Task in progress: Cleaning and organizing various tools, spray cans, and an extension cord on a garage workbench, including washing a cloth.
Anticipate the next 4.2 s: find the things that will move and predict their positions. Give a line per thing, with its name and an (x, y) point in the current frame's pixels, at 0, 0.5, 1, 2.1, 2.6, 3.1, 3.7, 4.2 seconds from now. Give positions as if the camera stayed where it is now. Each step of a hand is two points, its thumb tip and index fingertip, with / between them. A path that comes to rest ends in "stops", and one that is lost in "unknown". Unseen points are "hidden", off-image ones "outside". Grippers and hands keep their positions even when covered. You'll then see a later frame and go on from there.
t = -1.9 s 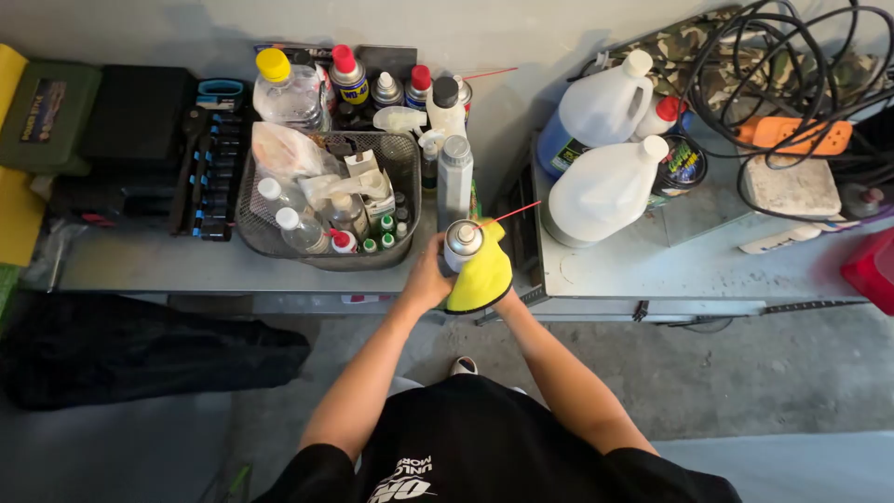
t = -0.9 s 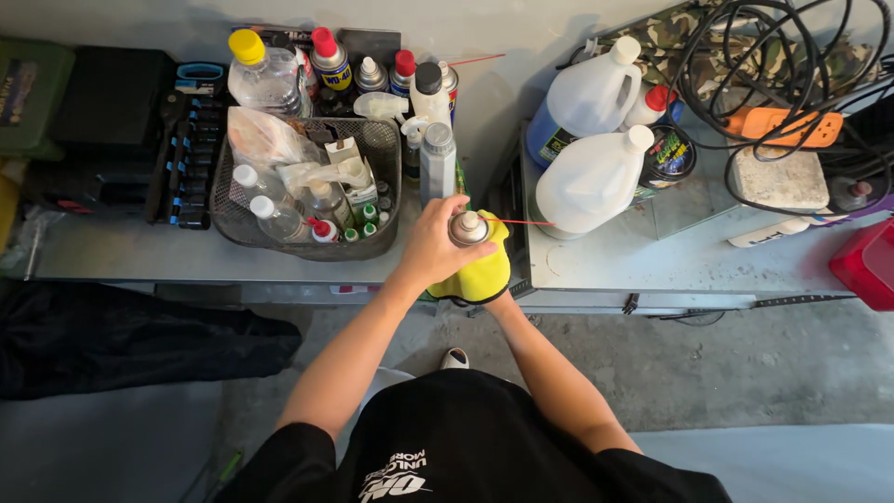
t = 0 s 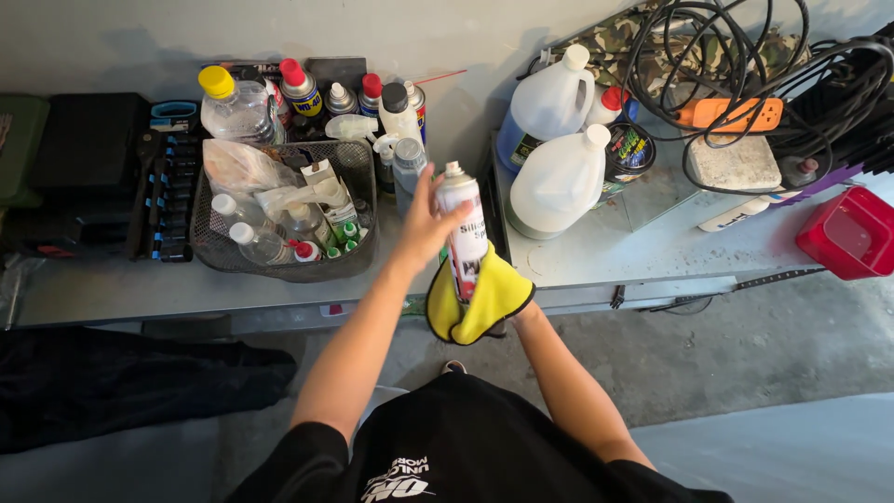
white silicone spray can with red straw: (465, 232) (457, 233) (412, 236) (399, 250) stops
yellow and grey microfiber cloth: (482, 296) (483, 280) (473, 239) (481, 273) (615, 294) (782, 238) (761, 222) (792, 204)
left hand: (472, 216)/(456, 175) (453, 244)/(468, 234) (435, 249)/(399, 228) (450, 274)/(438, 261) (605, 291)/(598, 270) (736, 165)/(700, 105) (725, 129)/(690, 112) (731, 114)/(706, 85)
right hand: (459, 291)/(464, 241) (458, 251)/(464, 216) (441, 249)/(441, 229) (456, 265)/(463, 256) (643, 283)/(624, 260) (738, 214)/(763, 215) (778, 198)/(769, 194) (807, 179)/(793, 173)

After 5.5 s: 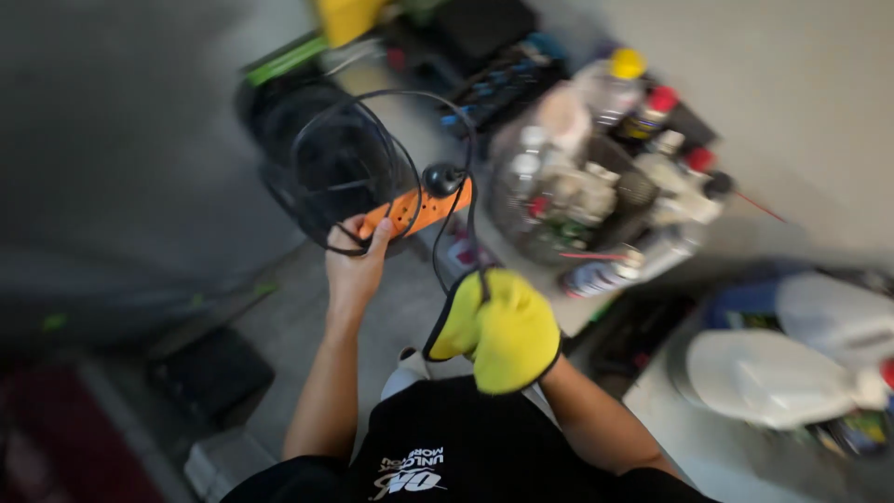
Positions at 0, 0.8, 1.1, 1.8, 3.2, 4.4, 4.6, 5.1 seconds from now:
yellow and grey microfiber cloth: (499, 330) (353, 215) (327, 205) (247, 125) (386, 283) (422, 215) (430, 230) (382, 230)
black extension cord with orange power strip: (416, 207) (307, 292) (318, 253) (218, 168) (381, 253) (390, 242) (375, 236) (396, 257)
left hand: (388, 224)/(369, 220) (312, 298)/(310, 300) (283, 264)/(276, 256) (232, 146)/(245, 147) (429, 222)/(429, 220) (374, 217)/(391, 232) (385, 212)/(393, 230) (416, 233)/(430, 242)
right hand: (492, 314)/(485, 296) (332, 208)/(323, 190) (319, 226)/(311, 220) (242, 151)/(229, 97) (387, 262)/(391, 260) (441, 255)/(442, 248) (437, 255)/(438, 250) (386, 233)/(407, 237)

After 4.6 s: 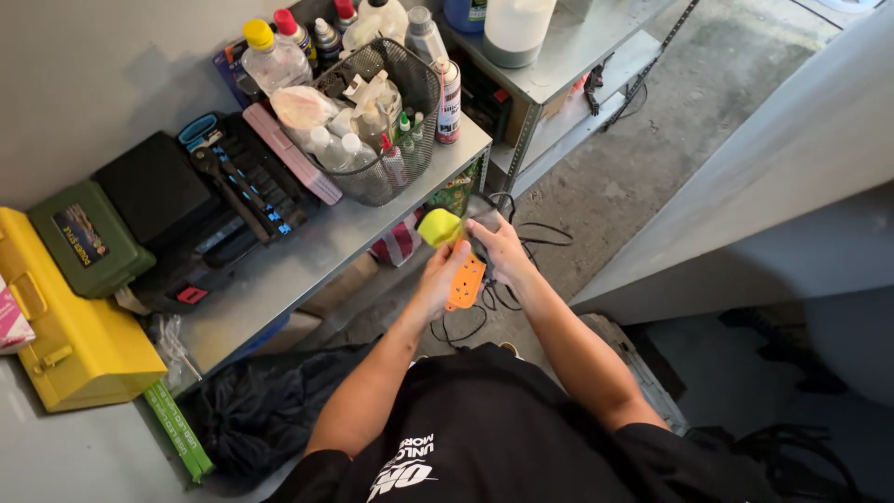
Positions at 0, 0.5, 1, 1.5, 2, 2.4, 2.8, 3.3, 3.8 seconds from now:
yellow and grey microfiber cloth: (458, 224) (480, 254) (494, 277) (586, 264) (496, 274) (494, 264) (524, 254) (511, 236) (503, 249)
black extension cord with orange power strip: (467, 279) (490, 253) (498, 211) (507, 231) (512, 228) (499, 217) (514, 231) (472, 302) (475, 281)
left hand: (468, 248)/(474, 248) (474, 226)/(468, 224) (478, 172)/(506, 184) (490, 174)/(520, 183) (501, 211)/(515, 213) (477, 187)/(508, 189) (528, 230)/(516, 212) (516, 248)/(507, 250) (488, 242)/(487, 250)
right hand: (486, 211)/(478, 214) (487, 245)/(483, 231) (497, 269)/(491, 253) (606, 263)/(581, 247) (517, 254)/(520, 235) (498, 269)/(518, 233) (530, 228)/(510, 223) (522, 209)/(501, 209) (512, 218)/(499, 220)

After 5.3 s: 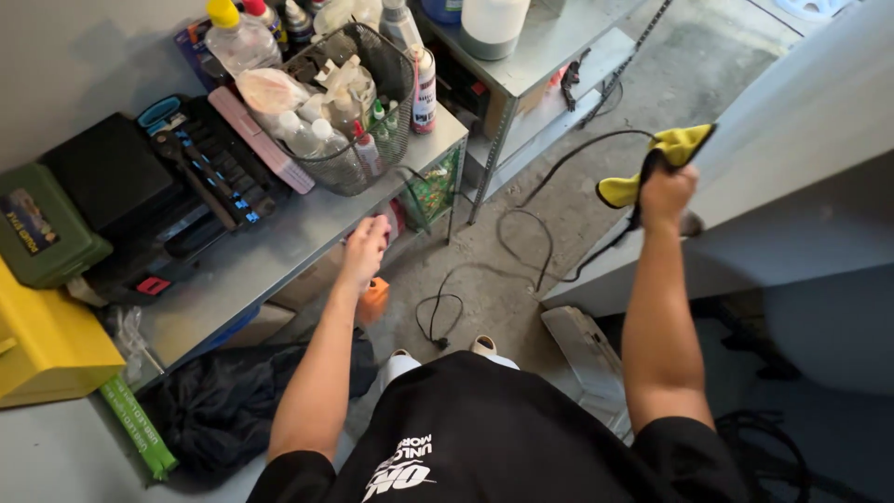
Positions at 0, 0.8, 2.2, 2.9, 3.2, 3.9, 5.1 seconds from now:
yellow and grey microfiber cloth: (659, 163) (501, 285) (470, 259) (462, 269) (467, 292) (546, 305) (572, 272)
black extension cord with orange power strip: (372, 298) (422, 286) (380, 281) (405, 288) (443, 254) (465, 209) (483, 253)
left hand: (377, 220)/(382, 230) (478, 244)/(474, 250) (403, 205)/(408, 211) (399, 205)/(406, 217) (441, 197)/(440, 206) (430, 113)/(465, 103) (503, 218)/(488, 214)
right hand: (662, 154)/(668, 154) (489, 226)/(466, 231) (471, 258)/(458, 245) (477, 240)/(459, 241) (480, 264)/(448, 256) (554, 288)/(540, 284) (581, 254)/(565, 252)

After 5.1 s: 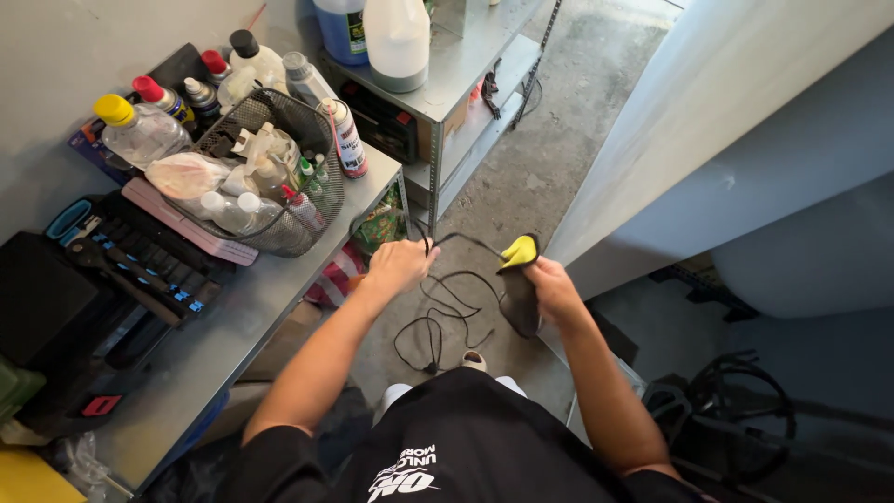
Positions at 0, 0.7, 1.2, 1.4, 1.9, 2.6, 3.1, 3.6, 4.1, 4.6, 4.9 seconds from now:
yellow and grey microfiber cloth: (518, 279) (495, 239) (495, 304) (473, 260) (579, 269) (443, 295) (525, 286) (481, 320) (466, 360) (463, 305) (521, 234)
black extension cord with orange power strip: (430, 286) (404, 394) (421, 326) (338, 334) (389, 264) (360, 318) (311, 352) (415, 308) (392, 293) (358, 364) (354, 408)
left hand: (438, 248)/(424, 247) (480, 429)/(438, 424) (437, 358)/(420, 352) (424, 344)/(409, 336) (385, 287)/(363, 289) (349, 213)/(351, 237) (255, 202)/(258, 241) (349, 215)/(367, 238) (441, 301)/(431, 294) (427, 321)/(397, 331) (402, 305)/(371, 323)
right hand: (522, 261)/(507, 262) (492, 246)/(486, 239) (485, 289)/(492, 294) (503, 252)/(493, 251) (594, 268)/(580, 244) (444, 299)/(442, 290) (541, 259)/(519, 262) (470, 290)/(469, 291) (474, 339)/(472, 344) (464, 295)/(453, 298) (538, 259)/(518, 234)

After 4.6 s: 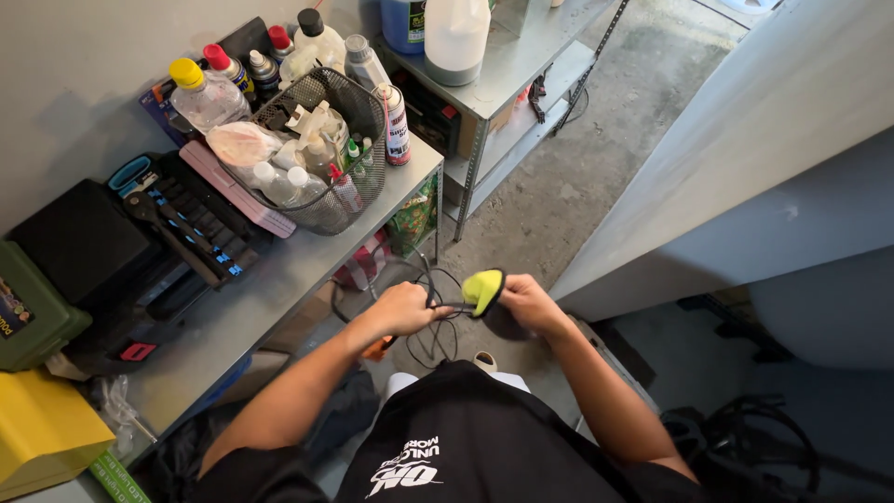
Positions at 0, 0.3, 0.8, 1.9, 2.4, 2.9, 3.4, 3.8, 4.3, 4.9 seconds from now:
yellow and grey microfiber cloth: (490, 299) (562, 236) (450, 301) (478, 266) (523, 244) (426, 290) (524, 226) (472, 311) (463, 364) (456, 293)
black extension cord with orange power strip: (380, 341) (372, 382) (353, 351) (413, 352) (397, 317) (365, 305) (297, 360) (341, 344) (394, 330) (406, 318)
left hand: (452, 309)/(421, 315) (430, 290)/(398, 303) (449, 346)/(414, 340) (422, 258)/(416, 283) (376, 235)/(375, 267) (222, 195)/(242, 241) (156, 261)/(177, 303) (242, 241)/(257, 279) (383, 273)/(389, 298) (418, 330)/(413, 335)
right hand: (493, 289)/(481, 291) (575, 263)/(558, 235) (445, 329)/(441, 311) (457, 271)/(459, 261) (496, 266)/(486, 245) (420, 300)/(409, 289) (533, 198)/(513, 200) (444, 309)/(453, 313) (439, 351)/(444, 361) (450, 287)/(453, 286)

